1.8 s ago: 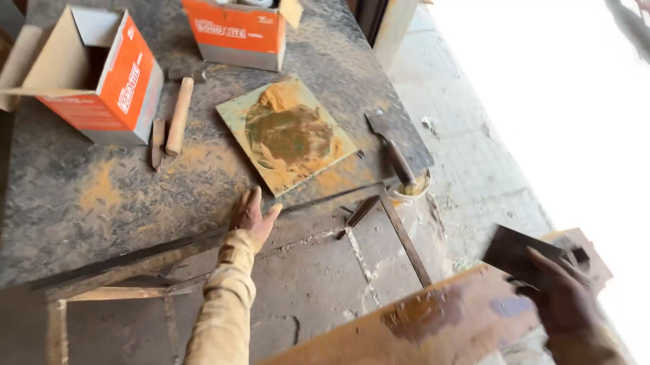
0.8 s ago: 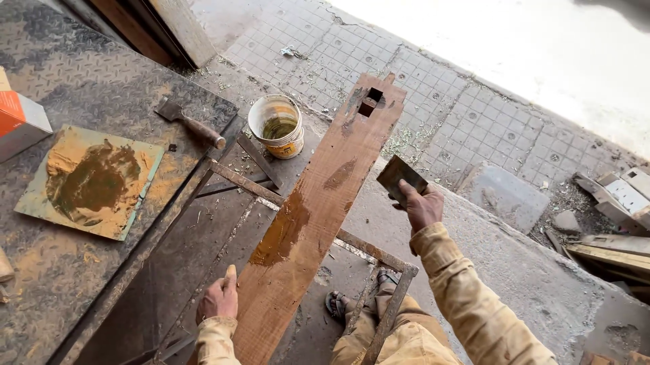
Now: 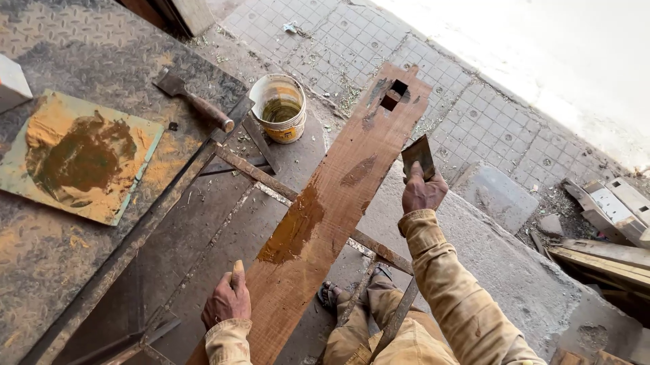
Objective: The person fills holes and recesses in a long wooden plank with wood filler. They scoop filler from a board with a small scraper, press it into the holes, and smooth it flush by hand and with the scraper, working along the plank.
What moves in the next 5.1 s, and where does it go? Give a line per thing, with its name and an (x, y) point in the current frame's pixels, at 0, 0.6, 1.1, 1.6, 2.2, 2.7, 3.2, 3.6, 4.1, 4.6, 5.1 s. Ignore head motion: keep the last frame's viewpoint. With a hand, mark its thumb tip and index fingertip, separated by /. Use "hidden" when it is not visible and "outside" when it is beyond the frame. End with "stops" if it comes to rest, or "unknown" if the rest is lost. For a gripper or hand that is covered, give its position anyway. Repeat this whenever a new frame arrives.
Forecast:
small flat metal scraper: (417, 158) (406, 161) (394, 180) (423, 153) (401, 146) (375, 157) (364, 164) (369, 166) (370, 154) (367, 158) (354, 169)
left hand: (239, 263)/(242, 284) (245, 263)/(245, 284) (242, 259)/(242, 288) (241, 257)/(241, 284) (245, 257)/(244, 276) (246, 258)/(247, 278) (244, 257)/(248, 275) (244, 255)/(248, 275) (247, 258)/(251, 278) stops
right hand: (416, 163)/(414, 162) (400, 166)/(401, 160) (393, 181)/(389, 172) (429, 159)/(420, 150) (414, 144)/(398, 145) (385, 158)/(373, 158) (382, 174)/(367, 164) (384, 174)/(369, 174) (376, 158)/(360, 154) (372, 163)/(369, 160) (358, 175)/(345, 170)

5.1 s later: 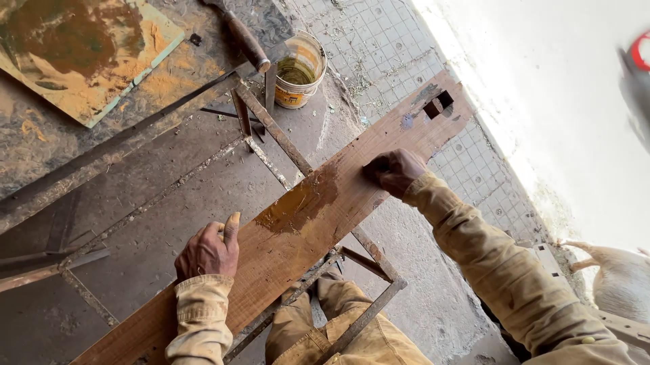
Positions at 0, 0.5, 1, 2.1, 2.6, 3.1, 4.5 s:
small flat metal scraper: (376, 169) (414, 211) (463, 209) (447, 141) (424, 134) stops
right hand: (379, 176)/(366, 167) (415, 209)/(405, 199) (466, 205)/(462, 202) (448, 143)/(441, 138) (438, 144)/(421, 132) (429, 144)/(418, 138) (440, 132)/(418, 144)

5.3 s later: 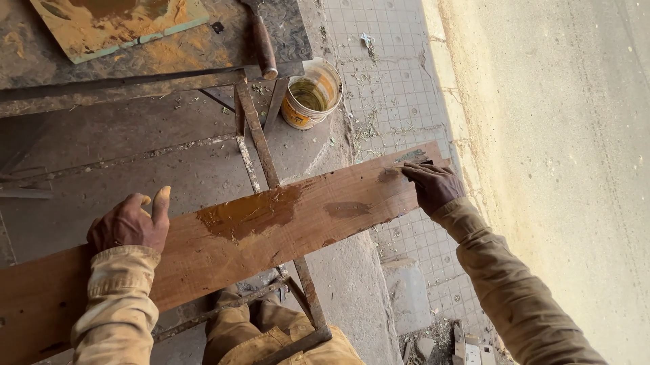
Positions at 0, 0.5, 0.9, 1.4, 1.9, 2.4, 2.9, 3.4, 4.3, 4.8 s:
small flat metal scraper: (406, 168) (398, 177) (405, 189) (403, 168) (400, 171) (374, 164) (351, 160) (356, 167) (366, 170) (344, 185)
left hand: (168, 191)/(147, 205) (167, 188)/(146, 209) (171, 193)/(148, 203) (173, 196)/(154, 214) (175, 194)/(156, 216) (173, 195)/(156, 219) (173, 198)/(156, 224) (174, 200)/(153, 213) (179, 201)/(160, 224) (179, 201)/(160, 224)
right hand: (416, 178)/(402, 168) (416, 189)/(398, 178) (408, 193)/(402, 191) (408, 170)/(400, 163) (398, 173)/(405, 166) (378, 167)/(370, 158) (360, 164)/(352, 156) (357, 175)/(345, 171) (377, 173)/(364, 168) (351, 197)/(338, 187)

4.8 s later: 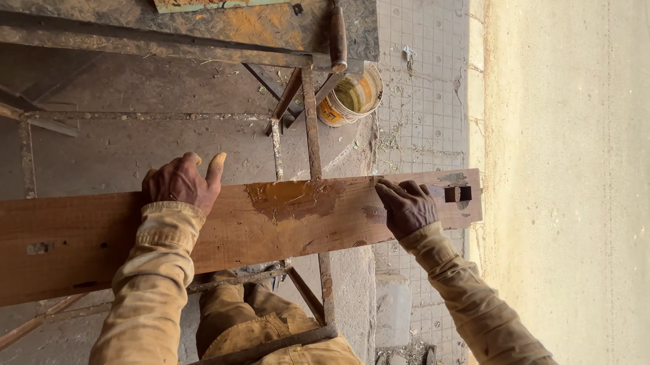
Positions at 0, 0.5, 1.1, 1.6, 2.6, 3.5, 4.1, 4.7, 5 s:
small flat metal scraper: (382, 185) (383, 188) (381, 184) (381, 182) (377, 178) (369, 185) (379, 191) (367, 175) (386, 187)
left hand: (223, 158)/(196, 175) (220, 156)/(193, 170) (221, 157)/(194, 178) (220, 154)/(193, 179) (223, 155)/(198, 177) (222, 154)/(198, 172) (221, 151)/(197, 171) (224, 151)/(202, 157) (230, 147)/(204, 152)
right hand: (386, 197)/(376, 185) (397, 197)/(379, 189) (391, 192)/(376, 186) (391, 187)/(377, 184) (383, 176)/(374, 175) (376, 195)/(364, 184) (383, 193)/(376, 190) (364, 175)/(358, 172) (379, 185)/(375, 177)

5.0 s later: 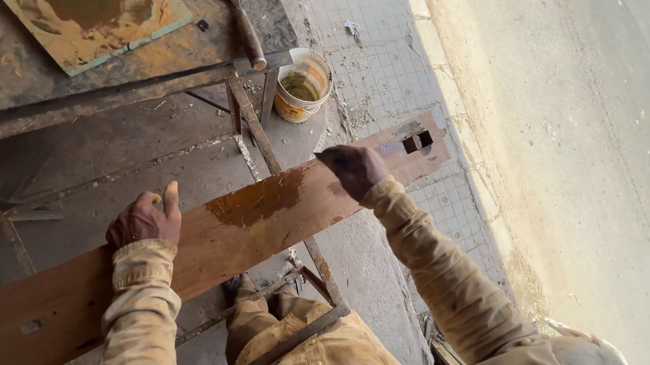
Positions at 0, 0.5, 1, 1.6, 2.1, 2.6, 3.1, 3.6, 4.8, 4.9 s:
small flat metal scraper: (331, 159) (379, 152) (358, 161) (356, 158) (362, 153) (351, 149) (417, 181) (375, 156) (355, 148) (351, 153)
left hand: (174, 186)/(156, 201) (171, 185)/(153, 202) (173, 192)/(153, 205) (166, 188)/(151, 219) (167, 190)/(153, 214) (168, 186)/(153, 214) (169, 184)/(151, 201) (167, 182)/(150, 200) (161, 188)/(150, 221) (160, 189)/(148, 222)
right hand: (323, 160)/(317, 155) (385, 162)/(371, 150) (371, 172)/(357, 161) (372, 162)/(357, 165) (364, 155)/(354, 153) (357, 154)/(348, 151) (418, 178)/(418, 169) (384, 168)/(368, 153) (363, 152)/(348, 150) (364, 156)/(344, 155)

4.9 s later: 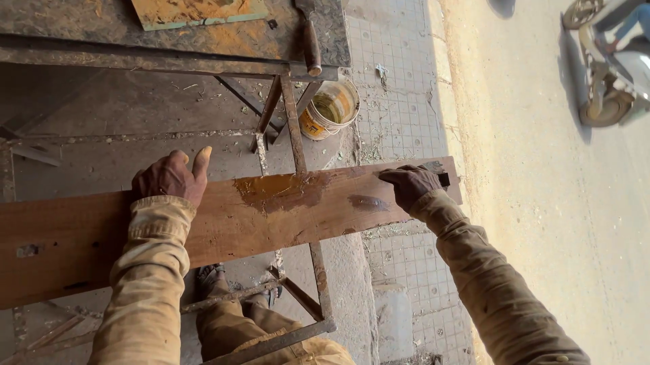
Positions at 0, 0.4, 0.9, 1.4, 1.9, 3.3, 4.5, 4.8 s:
small flat metal scraper: (384, 175) (388, 192) (423, 226) (379, 282) (256, 281) (173, 184) hidden hidden
left hand: (208, 151)/(184, 177) (207, 151)/(182, 180) (212, 142)/(194, 162) (222, 150)/(202, 165) (16, 224)/(71, 221) unknown
right hand: (399, 181)/(380, 175) (398, 197)/(380, 193) (427, 234)/(427, 220) (389, 275)/(389, 271) (260, 281)/(259, 276) outside outside outside

